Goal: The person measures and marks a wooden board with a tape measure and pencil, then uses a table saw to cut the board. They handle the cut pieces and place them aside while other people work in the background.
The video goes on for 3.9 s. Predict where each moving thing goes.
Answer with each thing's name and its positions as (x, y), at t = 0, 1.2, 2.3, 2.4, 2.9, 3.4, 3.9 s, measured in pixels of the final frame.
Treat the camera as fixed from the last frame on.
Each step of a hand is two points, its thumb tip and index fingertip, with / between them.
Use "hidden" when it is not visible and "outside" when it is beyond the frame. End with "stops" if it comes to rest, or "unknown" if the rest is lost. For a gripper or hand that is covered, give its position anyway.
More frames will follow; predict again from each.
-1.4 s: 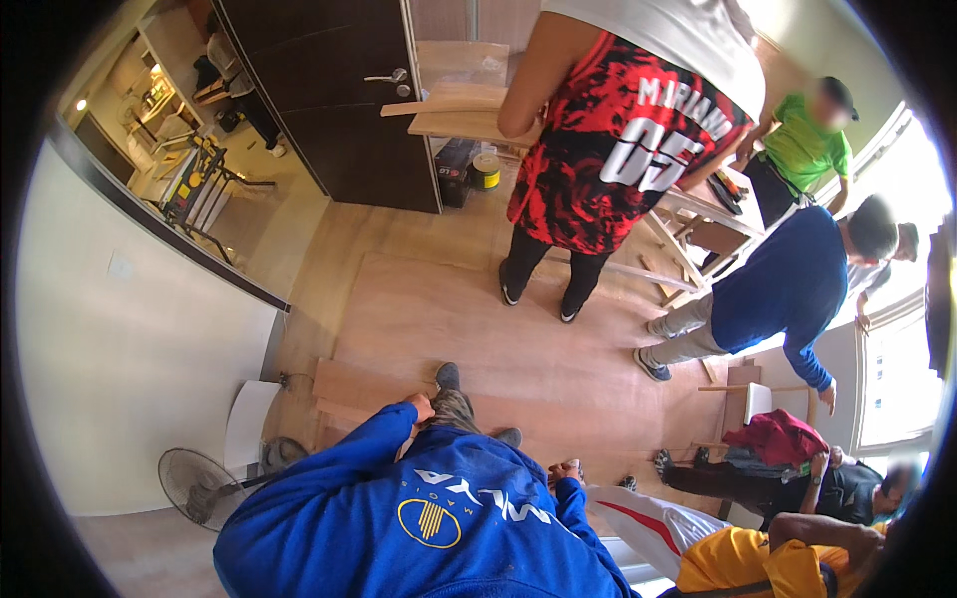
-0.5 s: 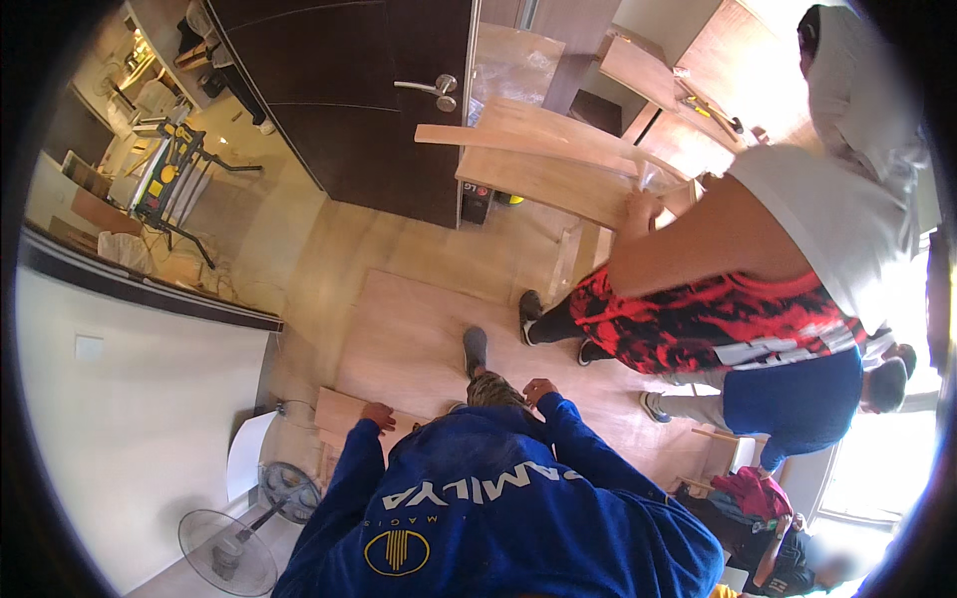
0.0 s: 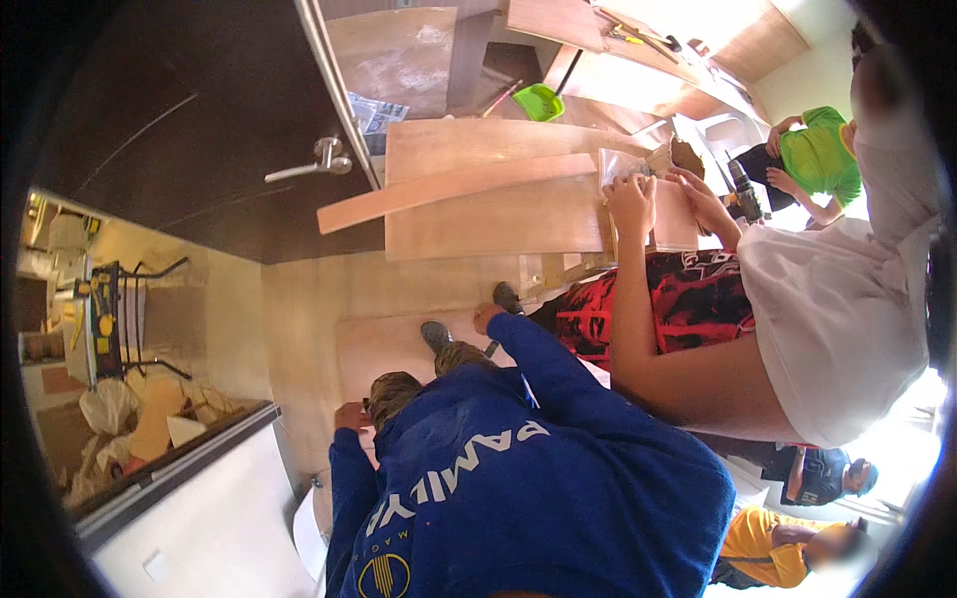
left hand: (359, 403)/(362, 405) (155, 485)/(165, 484) (89, 452)/(93, 441) (113, 448)/(116, 428) (197, 318)/(208, 311) (138, 356)/(144, 357) (226, 396)/(230, 399)
right hand: (474, 318)/(477, 316) (412, 234)/(434, 196) (448, 208)/(463, 181) (403, 218)/(401, 195) (138, 316)/(137, 318) (205, 289)/(211, 284) (121, 303)/(123, 298)

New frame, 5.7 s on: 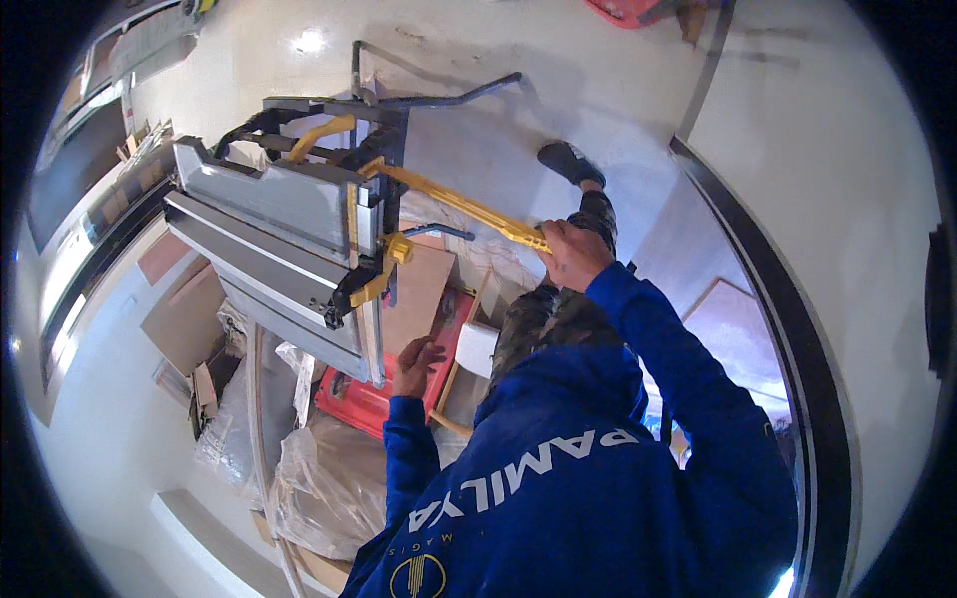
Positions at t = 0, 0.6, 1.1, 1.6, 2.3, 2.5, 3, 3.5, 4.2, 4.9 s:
yellow plastic push stick: (458, 202) (456, 199) (428, 198) (391, 180) (397, 92) (397, 92) (397, 92) hidden hidden hidden
left hand: (430, 345)/(434, 338) (446, 354)/(450, 349) (458, 358)/(462, 354) (471, 370)/(477, 366) (504, 366)/(510, 360) (535, 367)/(538, 362) (555, 357)/(562, 351) (573, 349)/(578, 344) (524, 317)/(535, 315) (545, 304)/(552, 303)
right hand: (538, 253)/(547, 232) (541, 226)/(538, 210) (479, 218)/(477, 205) (415, 189)/(413, 175) (634, 175)/(644, 158) (633, 180)/(649, 171) (549, 214)/(560, 202) (631, 220)/(642, 204) unknown

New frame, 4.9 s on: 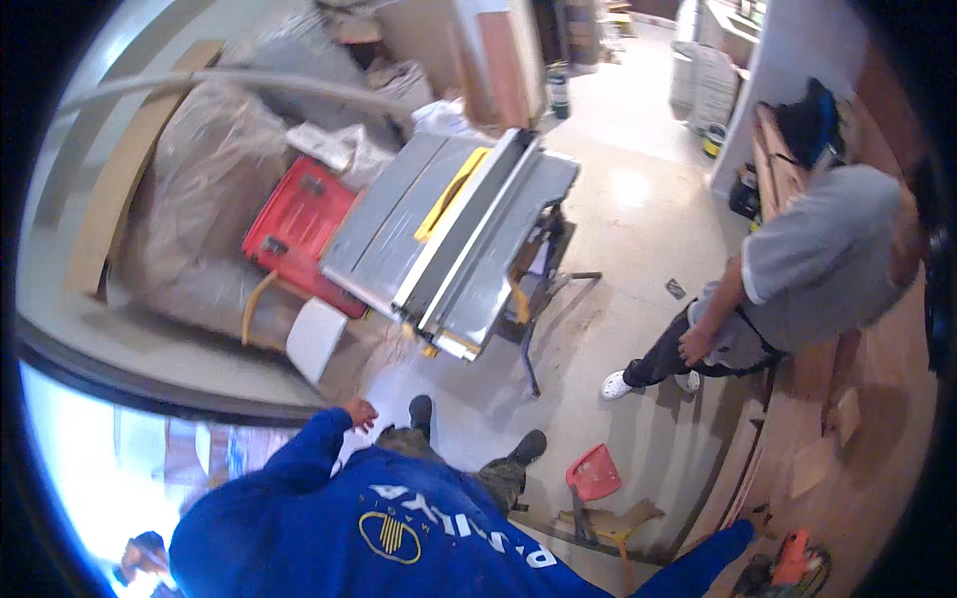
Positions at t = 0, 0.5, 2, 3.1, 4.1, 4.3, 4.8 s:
black tape measure: (761, 514) (660, 482) hidden (311, 571) outside stops
left hand: (378, 415)/(376, 417) (398, 422)/(400, 425) (377, 498)/(387, 503) (318, 564)/(328, 563) outside outside outside
right hand: (753, 511)/(774, 508) (658, 474)/(670, 469) (323, 394)/(326, 388) (286, 469)/(291, 464) (264, 539)/(268, 536) (274, 548)/(276, 544) (259, 562)/(263, 560)

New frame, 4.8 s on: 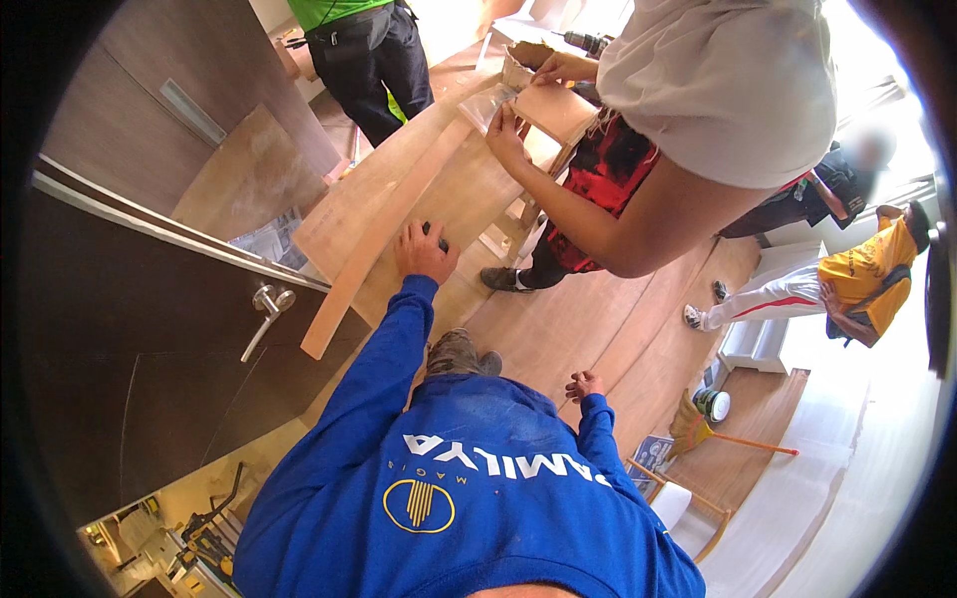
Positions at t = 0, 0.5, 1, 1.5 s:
right hand: (574, 377)/(568, 379) (560, 407)/(560, 410) stops

